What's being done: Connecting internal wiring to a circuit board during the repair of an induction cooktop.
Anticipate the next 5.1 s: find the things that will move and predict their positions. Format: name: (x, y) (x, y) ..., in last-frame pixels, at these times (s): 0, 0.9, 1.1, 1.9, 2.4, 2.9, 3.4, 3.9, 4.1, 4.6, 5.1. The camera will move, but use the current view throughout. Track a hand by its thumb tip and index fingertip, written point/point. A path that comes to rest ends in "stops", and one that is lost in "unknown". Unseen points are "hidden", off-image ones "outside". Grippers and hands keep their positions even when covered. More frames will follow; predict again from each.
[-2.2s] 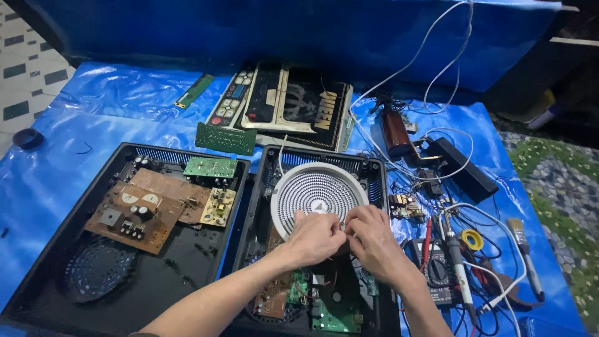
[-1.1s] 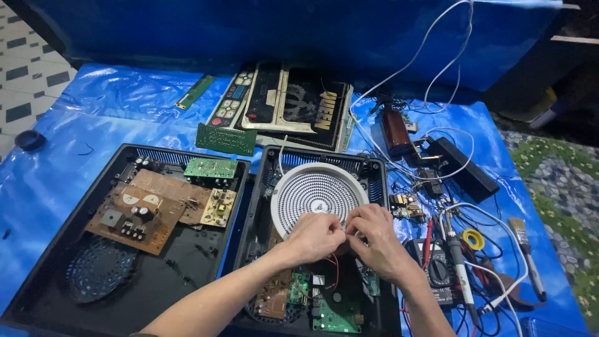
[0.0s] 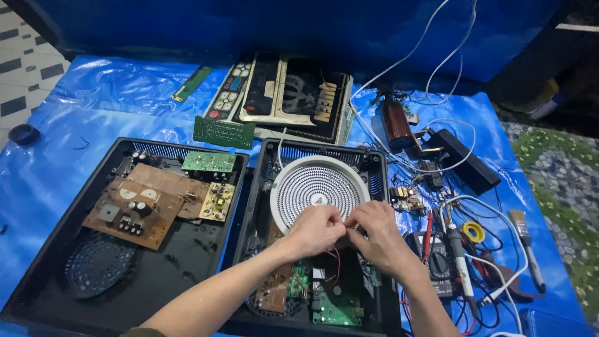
thin red internal wire: (338, 262) (343, 262) (347, 261) (346, 261) (344, 258) (340, 262) (361, 260) (362, 266) (334, 266) (340, 264) (338, 261)
left hand: (339, 229)/(340, 235) (344, 237)/(338, 243) (345, 246)/(339, 246) (347, 246)/(340, 243) (352, 233)/(346, 233) (345, 233)/(343, 235) (357, 256)/(355, 247) (310, 241)/(314, 241) (303, 232)/(308, 231) (310, 243)/(317, 240) (313, 245)/(321, 240)
right hand: (347, 232)/(347, 232) (355, 234)/(357, 234) (362, 234)/(364, 234) (356, 233)/(357, 230) (355, 235)/(355, 233) (351, 233)/(353, 238) (375, 228)/(375, 224) (381, 234)/(380, 234) (380, 235)/(378, 233) (380, 238)/(376, 232) (373, 246)/(374, 238)

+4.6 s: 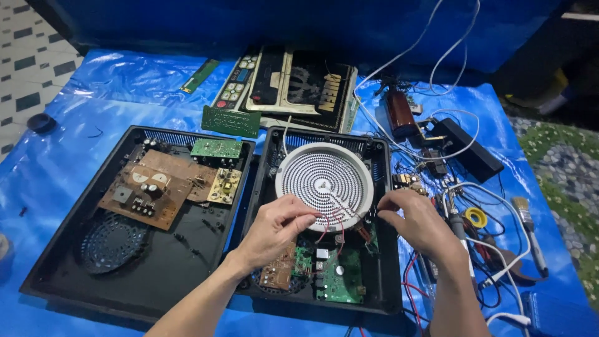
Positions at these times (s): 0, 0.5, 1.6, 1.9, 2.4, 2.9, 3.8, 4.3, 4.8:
thin red internal wire: (342, 234) (339, 231) (314, 265) (318, 260) (338, 276) (349, 268) (340, 265) (328, 274) (312, 256)
left hand: (313, 215)/(319, 213) (316, 217)/(323, 213) (310, 212)/(319, 208) (303, 204)/(312, 201) (315, 215)/(317, 224) (324, 243)/(326, 242) (318, 237)/(320, 234) (303, 214)/(304, 212) (291, 198)/(292, 202)
right hand: (381, 214)/(378, 209) (375, 226)/(377, 217) (343, 228)/(340, 219) (354, 228)/(336, 224) (364, 222)/(357, 204) (370, 225)/(367, 220) (345, 224)/(338, 223) (353, 224)/(351, 226) (361, 230)/(360, 231)

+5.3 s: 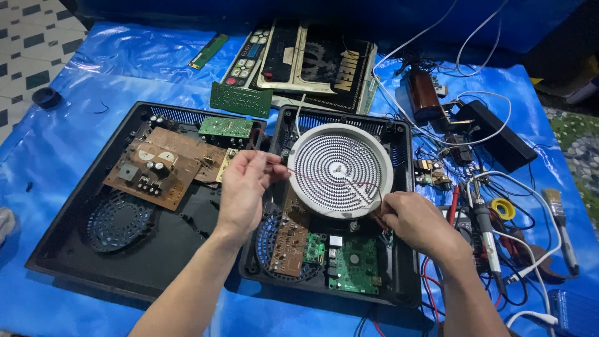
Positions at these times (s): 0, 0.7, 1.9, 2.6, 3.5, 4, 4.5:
thin red internal wire: (335, 183) (321, 198) (330, 240) (329, 255) (321, 282) (324, 272) (321, 269)
left hand: (258, 153)/(270, 156) (258, 147)/(265, 150) (305, 173)/(308, 178) (304, 176)/(305, 182) (328, 222)/(321, 230) (315, 197)/(310, 206) (311, 205)/(308, 211)
right hand: (387, 222)/(387, 224) (392, 216)/(393, 217) (402, 206)/(389, 204) (397, 235)/(392, 222) (389, 245)/(392, 244) (395, 237)/(398, 224) (394, 237)/(401, 223)

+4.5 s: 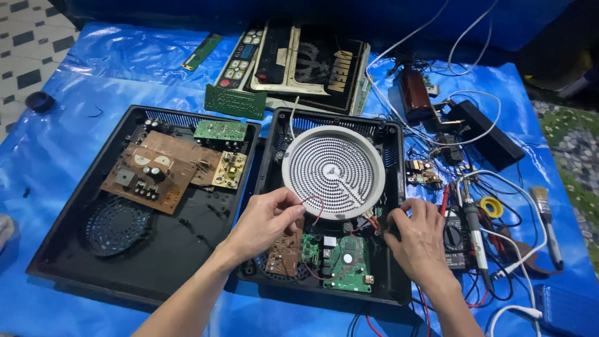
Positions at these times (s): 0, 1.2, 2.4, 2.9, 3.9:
thin red internal wire: (314, 271) (332, 275) (325, 276) stops
left hand: (304, 209)/(302, 216) (306, 224)/(304, 228) (307, 220)/(304, 227) (306, 222)/(303, 228) (303, 217)/(303, 220)
right hand: (386, 237)/(393, 223) (366, 231)/(363, 221) (351, 245)/(356, 236) (369, 230)/(367, 222) (355, 240)/(360, 235)

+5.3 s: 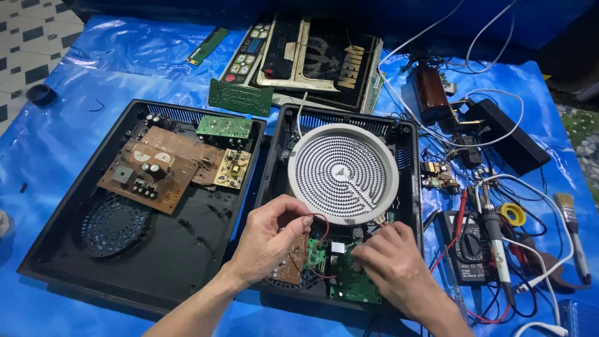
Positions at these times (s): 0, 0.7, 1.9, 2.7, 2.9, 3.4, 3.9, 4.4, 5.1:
thin red internal wire: (314, 268) (327, 259) (335, 257) (330, 273) (332, 274) (324, 271) (325, 272) (328, 274) (332, 275)
left hand: (309, 220)/(312, 218) (311, 224)/(313, 221) (323, 258)/(316, 254) (316, 266)/(312, 266) (318, 267)/(315, 256) (309, 258)/(303, 230) (305, 258)/(302, 237) (304, 263)/(305, 233) (315, 258)/(318, 247)
right hand: (359, 264)/(355, 252) (371, 245)/(370, 239) (366, 239)/(376, 238) (340, 277)/(339, 268) (342, 280)/(344, 274) (348, 279)/(352, 275) (350, 280)/(354, 274) (355, 278)/(358, 276) (354, 274)/(355, 270)

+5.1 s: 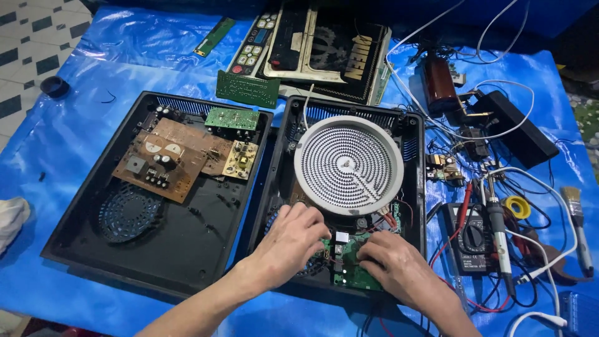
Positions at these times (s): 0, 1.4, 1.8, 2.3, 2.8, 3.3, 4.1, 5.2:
left hand: (321, 247)/(324, 237) (318, 260)/(316, 257) (312, 251)/(314, 248) (311, 250)/(313, 224) (307, 247)/(315, 222) (307, 246)/(316, 228) (306, 246)/(312, 227) (316, 240)/(307, 235)

